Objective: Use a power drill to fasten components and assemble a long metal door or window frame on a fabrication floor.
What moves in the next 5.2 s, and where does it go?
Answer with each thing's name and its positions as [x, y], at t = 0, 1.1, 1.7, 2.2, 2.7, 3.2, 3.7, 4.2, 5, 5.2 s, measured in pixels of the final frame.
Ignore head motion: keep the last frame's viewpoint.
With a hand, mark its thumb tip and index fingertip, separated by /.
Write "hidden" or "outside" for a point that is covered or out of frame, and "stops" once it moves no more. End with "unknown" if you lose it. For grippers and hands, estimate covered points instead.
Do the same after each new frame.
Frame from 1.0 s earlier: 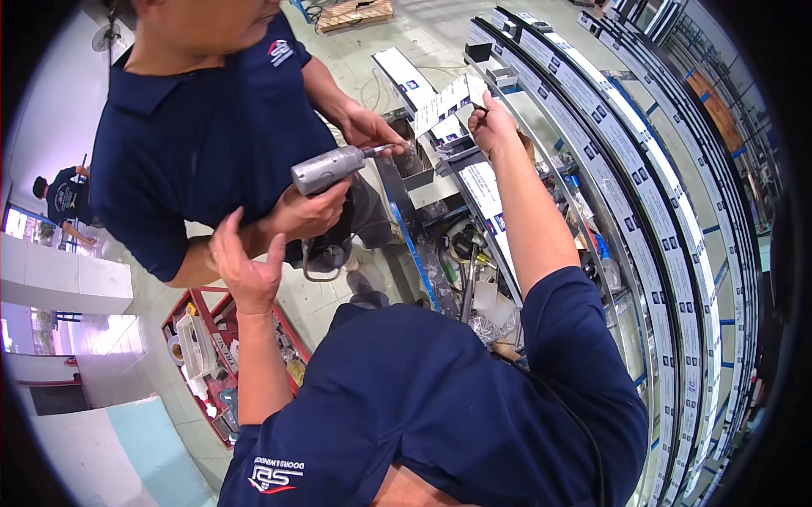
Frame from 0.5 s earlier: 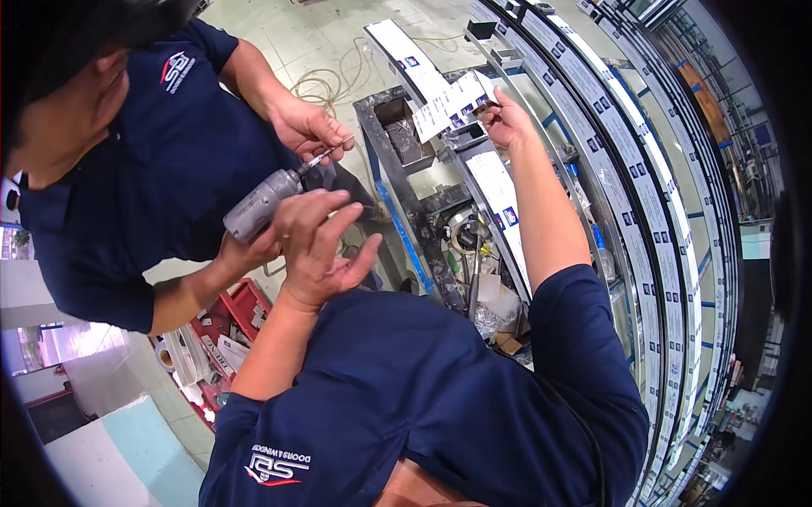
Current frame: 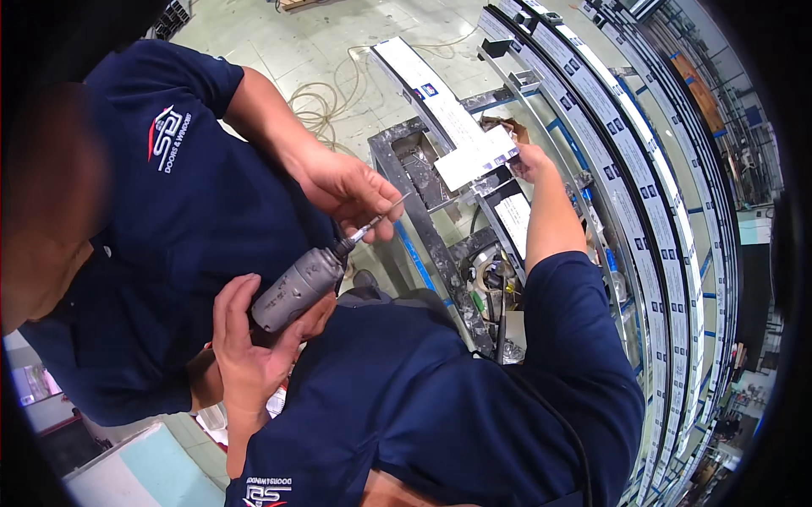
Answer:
silver pneumatic drill: [299, 288] [387, 280] [471, 293] [451, 292] [372, 288] [396, 270] [418, 269] [419, 220] [408, 180] [399, 175]
metal hammer with black grip: [501, 317] [501, 317] [501, 317] [501, 317] [501, 317] [501, 317] hidden hidden [527, 267] [519, 255]
left hand: [298, 322]/[256, 278] [384, 303]/[369, 255] [461, 314]/[459, 273] [443, 315]/[466, 258] [383, 300]/[385, 240] [411, 285]/[418, 228] [415, 282]/[434, 227] [410, 227]/[444, 185] [400, 189]/[437, 148] [395, 186]/[431, 145]
right hand: [509, 140]/[504, 146] [504, 147]/[495, 144] [535, 259]/[464, 255] [521, 248]/[468, 259] [496, 285]/[497, 271] [519, 237]/[515, 232] [503, 314]/[508, 321] [496, 318]/[495, 334] [519, 272]/[506, 279] [506, 263]/[501, 267]

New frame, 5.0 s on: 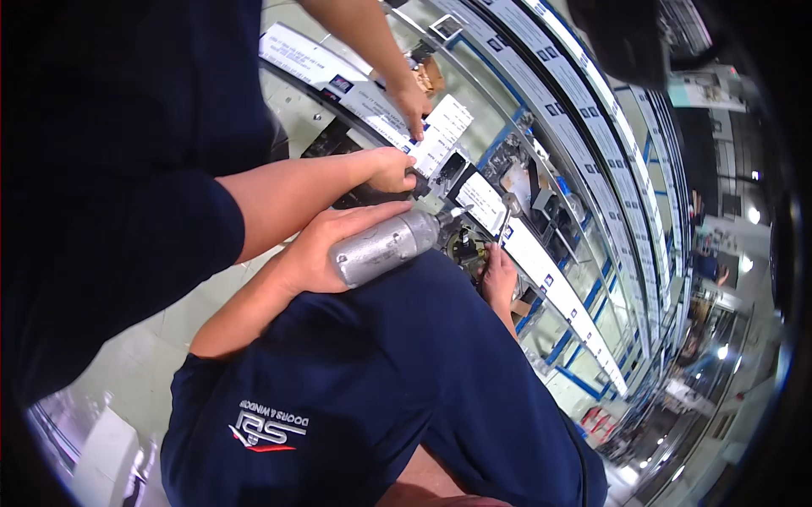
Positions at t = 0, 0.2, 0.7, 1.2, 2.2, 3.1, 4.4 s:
silver pneumatic drill: [386, 247] [373, 242] [380, 244] [360, 244] [397, 263] [404, 252] [413, 229]
metal hammer with black grip: [500, 236] [492, 225] [501, 259] [474, 226] [499, 258] hidden hidden
left hand: [385, 266]/[409, 203] [376, 262]/[399, 200] [376, 264]/[410, 204] [359, 260]/[390, 203] [401, 283]/[410, 224] [404, 273]/[416, 210] [417, 249]/[430, 198]
right hand: [495, 244]/[483, 251] [479, 238]/[474, 240] [501, 260]/[492, 252] [475, 220]/[463, 216] [490, 247]/[486, 233] [491, 288]/[487, 290] [467, 184]/[455, 185]

